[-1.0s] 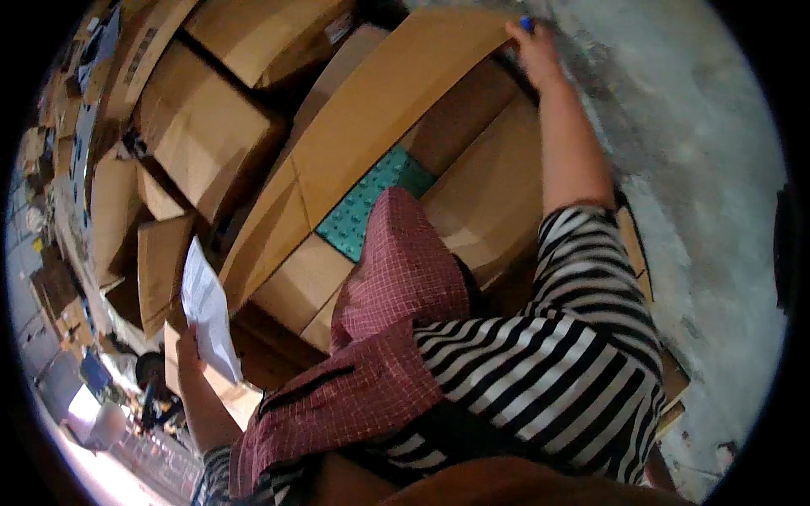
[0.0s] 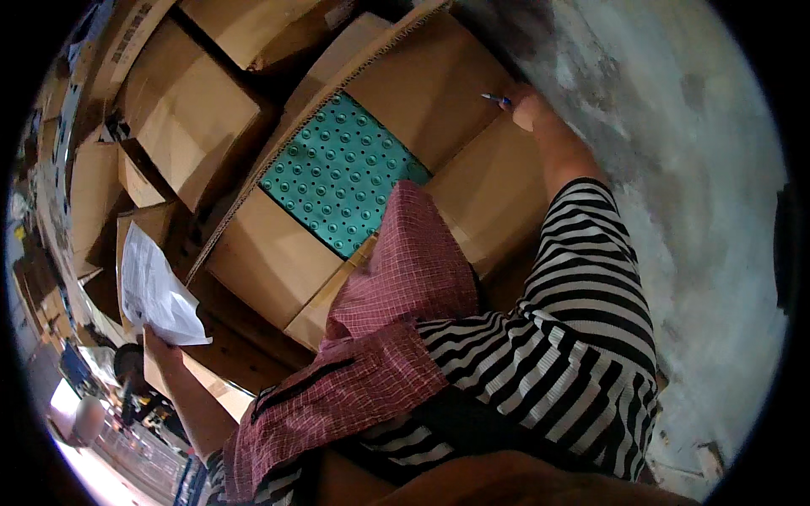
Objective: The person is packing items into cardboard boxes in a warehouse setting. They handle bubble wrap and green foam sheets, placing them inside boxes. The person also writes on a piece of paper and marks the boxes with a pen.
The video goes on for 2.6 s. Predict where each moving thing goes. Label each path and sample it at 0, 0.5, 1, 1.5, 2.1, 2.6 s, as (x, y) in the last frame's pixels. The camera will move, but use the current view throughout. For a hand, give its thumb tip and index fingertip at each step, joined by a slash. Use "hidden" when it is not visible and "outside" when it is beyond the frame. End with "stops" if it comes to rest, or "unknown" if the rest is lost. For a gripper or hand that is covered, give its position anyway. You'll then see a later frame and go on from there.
white printed paper sheet: (156, 288) (160, 295) (164, 292) (184, 297) (240, 296) (253, 316)
blue marker pen: (499, 101) (494, 141) (493, 118) (508, 121) (477, 256) hidden
large cardboard box with green contents: (361, 190) (369, 199) (376, 195) (385, 204) (435, 191) (435, 191)
left hand: (145, 322)/(153, 311) (148, 327)/(156, 318) (151, 325)/(159, 316) (161, 328)/(168, 319) (205, 315)/(214, 310) (195, 311)/(205, 297)
right hand: (510, 105)/(511, 96) (497, 136)/(489, 123) (498, 128)/(509, 123) (507, 127)/(514, 123) (458, 261)/(461, 254) (495, 466)/(494, 463)

